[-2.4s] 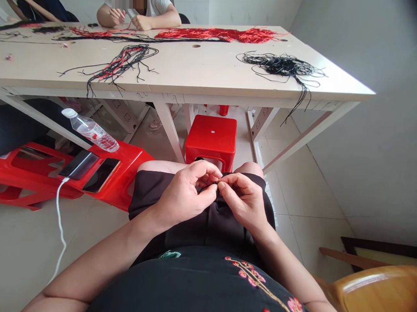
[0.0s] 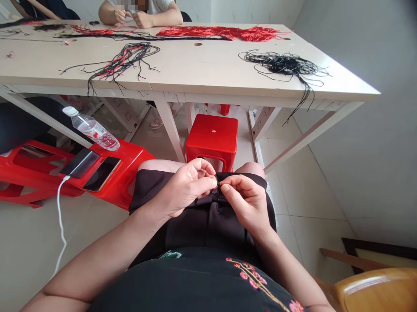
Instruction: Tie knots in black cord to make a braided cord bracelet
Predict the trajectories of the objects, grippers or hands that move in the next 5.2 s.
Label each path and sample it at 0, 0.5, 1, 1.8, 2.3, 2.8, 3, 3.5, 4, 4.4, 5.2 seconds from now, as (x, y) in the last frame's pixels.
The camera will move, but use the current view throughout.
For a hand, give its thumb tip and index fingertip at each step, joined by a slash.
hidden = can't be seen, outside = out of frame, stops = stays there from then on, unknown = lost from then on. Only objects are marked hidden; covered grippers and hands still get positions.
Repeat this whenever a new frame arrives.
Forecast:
black cord: (218, 184) (219, 183) (225, 180) (220, 181) (214, 187) (202, 197) (198, 197) (219, 180) (222, 186) (218, 188) (218, 188)
left hand: (218, 183)/(212, 176) (218, 187)/(219, 183) (221, 184)/(221, 179) (221, 181)/(218, 173) (213, 189)/(209, 188) (197, 197)/(201, 196) (195, 201)/(198, 198) (216, 183)/(210, 177) (219, 185)/(218, 175) (217, 188)/(217, 177) (214, 190)/(217, 175)
right hand: (223, 185)/(222, 190) (221, 186)/(218, 188) (230, 181)/(229, 184) (223, 184)/(222, 188) (215, 190)/(211, 194) (206, 198)/(204, 204) (202, 201)/(200, 208) (225, 179)/(225, 187) (223, 184)/(225, 191) (221, 186)/(223, 193) (220, 186)/(221, 191)

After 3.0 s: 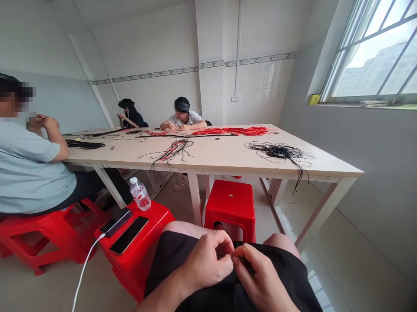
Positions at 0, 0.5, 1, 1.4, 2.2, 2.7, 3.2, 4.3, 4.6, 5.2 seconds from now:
black cord: (232, 256) (247, 240) (250, 247) (248, 249) (248, 249) (247, 248) (244, 251) (239, 251) (245, 246) (247, 244)
left hand: (230, 260)/(232, 257) (246, 242)/(241, 236) (248, 245)/(246, 236) (247, 247)/(246, 238) (244, 251)/(245, 236) (243, 249)/(249, 237) (240, 249)/(251, 240) (234, 250)/(244, 238) (242, 247)/(242, 233) (243, 246)/(248, 233)
right hand: (235, 260)/(234, 269) (252, 239)/(253, 249) (252, 245)/(254, 253) (250, 247)/(252, 255) (249, 247)/(250, 254) (247, 245)/(249, 254) (246, 250)/(243, 256) (239, 249)/(242, 259) (249, 242)/(250, 250) (248, 240)/(249, 251)

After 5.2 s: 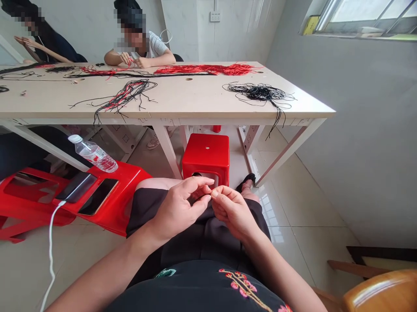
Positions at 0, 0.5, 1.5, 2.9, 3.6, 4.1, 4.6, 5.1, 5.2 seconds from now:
left hand: (207, 197)/(213, 184) (205, 198)/(211, 185) (191, 186)/(186, 176) (192, 195)/(191, 183) (194, 199)/(196, 185) (204, 194)/(208, 184) (204, 199)/(209, 200) (204, 199)/(206, 201) (204, 196)/(207, 197)
right hand: (212, 191)/(214, 200) (218, 191)/(217, 197) (226, 190)/(226, 196) (226, 192)/(227, 199) (221, 192)/(222, 199) (216, 192)/(217, 201) (209, 199)/(210, 206) (213, 200)/(211, 205) (214, 198)/(212, 200)

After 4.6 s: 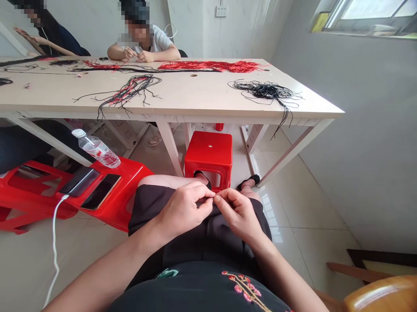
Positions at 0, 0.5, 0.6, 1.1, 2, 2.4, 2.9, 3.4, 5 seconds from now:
black cord: (214, 198) (214, 197) (216, 194) (215, 188) (211, 187) (214, 192) (215, 194) (219, 193) (196, 174)
left hand: (209, 197)/(214, 198) (209, 197)/(212, 199) (210, 194)/(213, 195) (203, 181)/(202, 182) (198, 183)/(198, 182) (208, 191)/(209, 193) (211, 196)/(214, 196) (215, 196)/(213, 199) (187, 170)/(186, 174)
right hand: (215, 197)/(216, 204) (218, 198)/(217, 204) (220, 196)/(218, 198) (227, 187)/(229, 196) (226, 187)/(226, 194) (220, 191)/(217, 199) (222, 191)/(221, 200) (222, 192)/(222, 201) (300, 190)/(305, 188)

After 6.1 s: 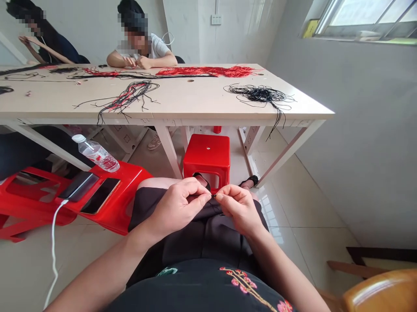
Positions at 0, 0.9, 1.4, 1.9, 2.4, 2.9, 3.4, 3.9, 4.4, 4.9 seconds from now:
black cord: (214, 196) (212, 199) (212, 198) (208, 200) (203, 200) (200, 203) (198, 207) (206, 191) (202, 187) (205, 190)
left hand: (209, 195)/(209, 202) (207, 201)/(211, 205) (206, 201)/(210, 206) (204, 201)/(205, 207) (201, 201)/(203, 207) (199, 203)/(202, 201) (195, 206)/(195, 213) (197, 191)/(198, 193) (179, 183)/(180, 180) (189, 187)/(191, 182)
right hand: (217, 193)/(221, 201) (213, 201)/(215, 205) (213, 201)/(215, 204) (212, 202)/(210, 204) (208, 203)/(204, 205) (205, 205)/(200, 208) (202, 209)/(199, 214) (214, 190)/(217, 198) (223, 188)/(225, 195) (223, 190)/(225, 198)

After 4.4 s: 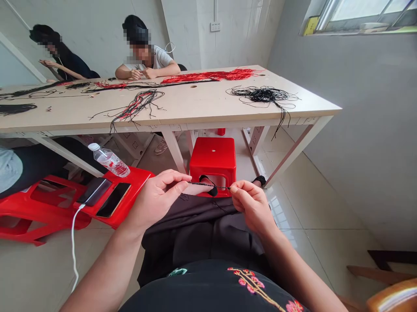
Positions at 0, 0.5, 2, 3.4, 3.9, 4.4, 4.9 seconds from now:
black cord: (210, 186) (214, 190) (216, 197) (191, 170) (141, 196) (203, 164) (208, 173)
left hand: (189, 183)/(190, 181) (198, 186)/(200, 182) (211, 198)/(217, 198) (176, 171)/(175, 173) unknown
right hand: (232, 187)/(233, 194) (231, 189)/(234, 196) (217, 201)/(216, 203) (208, 178)/(209, 182) (161, 223)/(163, 223) (246, 172)/(246, 177) (196, 206)/(194, 209)

